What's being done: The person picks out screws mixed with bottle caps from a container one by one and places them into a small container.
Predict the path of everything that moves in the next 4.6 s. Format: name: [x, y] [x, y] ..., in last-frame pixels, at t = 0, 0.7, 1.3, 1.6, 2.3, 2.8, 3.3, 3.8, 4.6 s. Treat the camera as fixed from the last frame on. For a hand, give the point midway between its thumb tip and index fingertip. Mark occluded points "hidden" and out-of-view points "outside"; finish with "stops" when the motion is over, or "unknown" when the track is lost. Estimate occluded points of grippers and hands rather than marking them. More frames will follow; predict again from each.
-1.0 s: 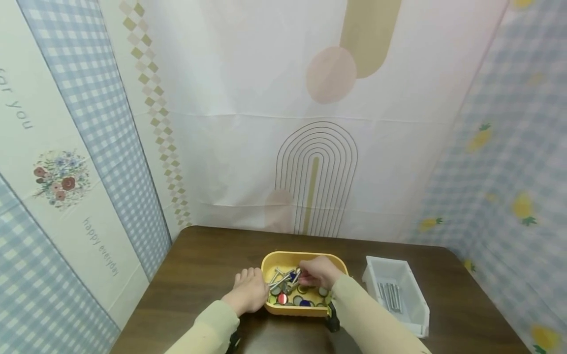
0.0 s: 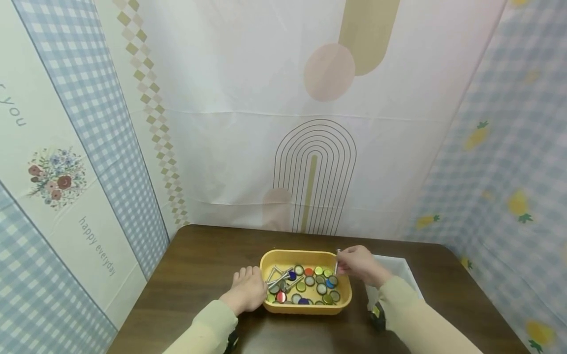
long silver screw: [337, 263] [382, 266] [382, 292] [382, 293] [382, 295] [381, 290] stops
right hand: [339, 259] [384, 267] [387, 288] [387, 289] [387, 290] [385, 266] [327, 258] [302, 277] [301, 275]

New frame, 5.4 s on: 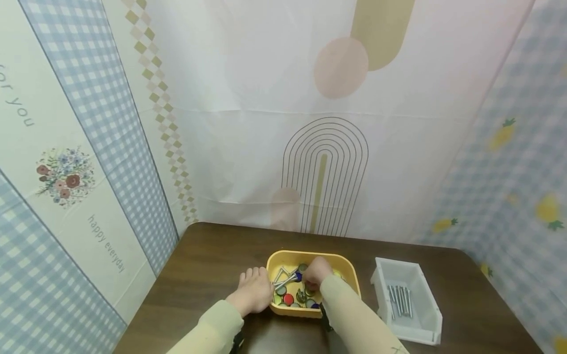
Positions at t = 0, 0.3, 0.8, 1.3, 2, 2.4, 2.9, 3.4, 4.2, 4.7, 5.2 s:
long silver screw: [305, 288] [305, 288] [305, 288] [312, 280] [336, 271] [353, 269] [388, 275] [390, 286] [388, 306] [388, 306] [416, 311]
right hand: [307, 281] [307, 281] [308, 280] [312, 273] [335, 265] [354, 263] [387, 269] [395, 285] [397, 301] [397, 301] [397, 278]

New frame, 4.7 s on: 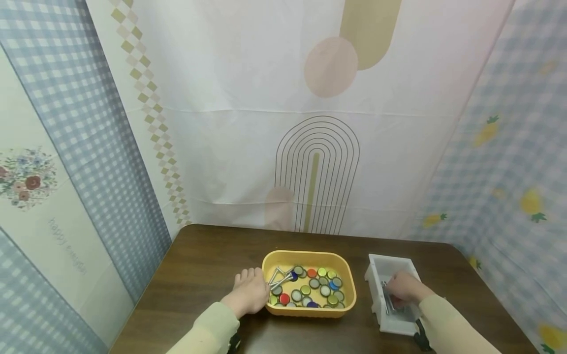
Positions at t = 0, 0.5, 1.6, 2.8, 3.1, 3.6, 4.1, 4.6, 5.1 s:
long silver screw: [386, 298] [414, 301] [414, 301] [414, 301] [414, 301] [414, 301] hidden hidden hidden
long silver screw: [280, 280] [280, 280] [305, 287] [306, 286] [306, 286] [306, 275] [327, 265] [343, 255] [363, 250]
left hand: [267, 283] [267, 283] [288, 285] [291, 281] [291, 282] [277, 280] [280, 275] stops
right hand: [392, 292] [391, 270] [319, 281] [313, 279] [313, 279] [310, 267] [329, 258] [342, 252] [362, 247]

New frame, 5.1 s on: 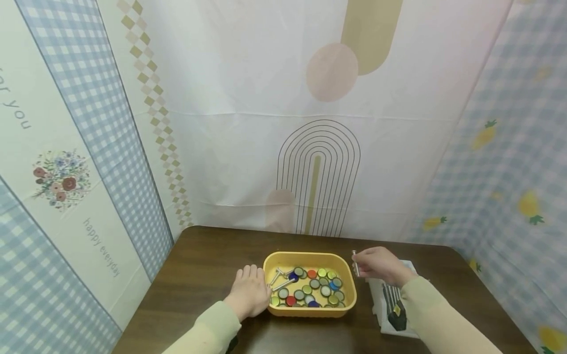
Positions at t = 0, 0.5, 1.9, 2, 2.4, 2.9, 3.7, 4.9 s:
long silver screw: [355, 263] [382, 269] [386, 296] [386, 296] [386, 297] [386, 299] hidden hidden
right hand: [355, 260] [383, 264] [387, 292] [387, 292] [390, 293] [387, 271] [308, 272] [289, 280]

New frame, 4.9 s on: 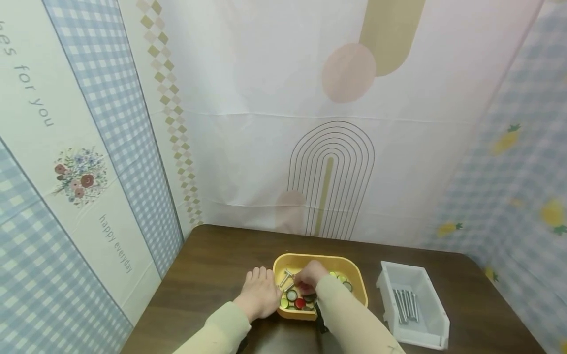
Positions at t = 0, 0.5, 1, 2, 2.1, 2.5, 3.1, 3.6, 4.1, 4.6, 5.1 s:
long silver screw: [291, 288] [297, 289] [297, 289] [298, 288] [297, 286] [307, 276] [341, 264] [376, 267] [404, 282] [402, 296] [403, 300]
right hand: [298, 283] [299, 282] [305, 281] [306, 283] [304, 282] [310, 273] [343, 264] [377, 265] [407, 282] [408, 293] [406, 297]

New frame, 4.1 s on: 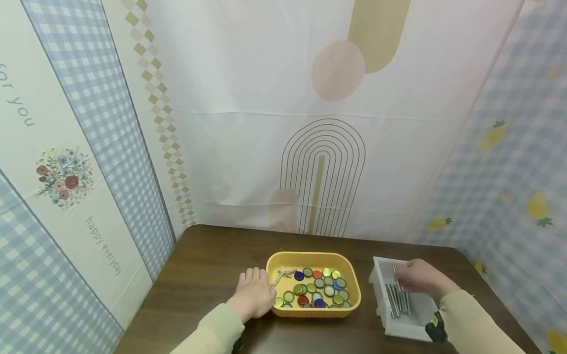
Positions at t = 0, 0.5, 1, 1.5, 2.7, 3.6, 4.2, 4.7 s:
long silver screw: [396, 277] [395, 292] [395, 296] [394, 300] hidden hidden hidden hidden
small silver screw: [290, 272] [290, 272] [290, 272] [290, 272] [291, 273] [292, 273] [311, 272] [336, 261]
right hand: [399, 278] [401, 288] [399, 292] [391, 272] [293, 270] [295, 273] [315, 270] [339, 266]

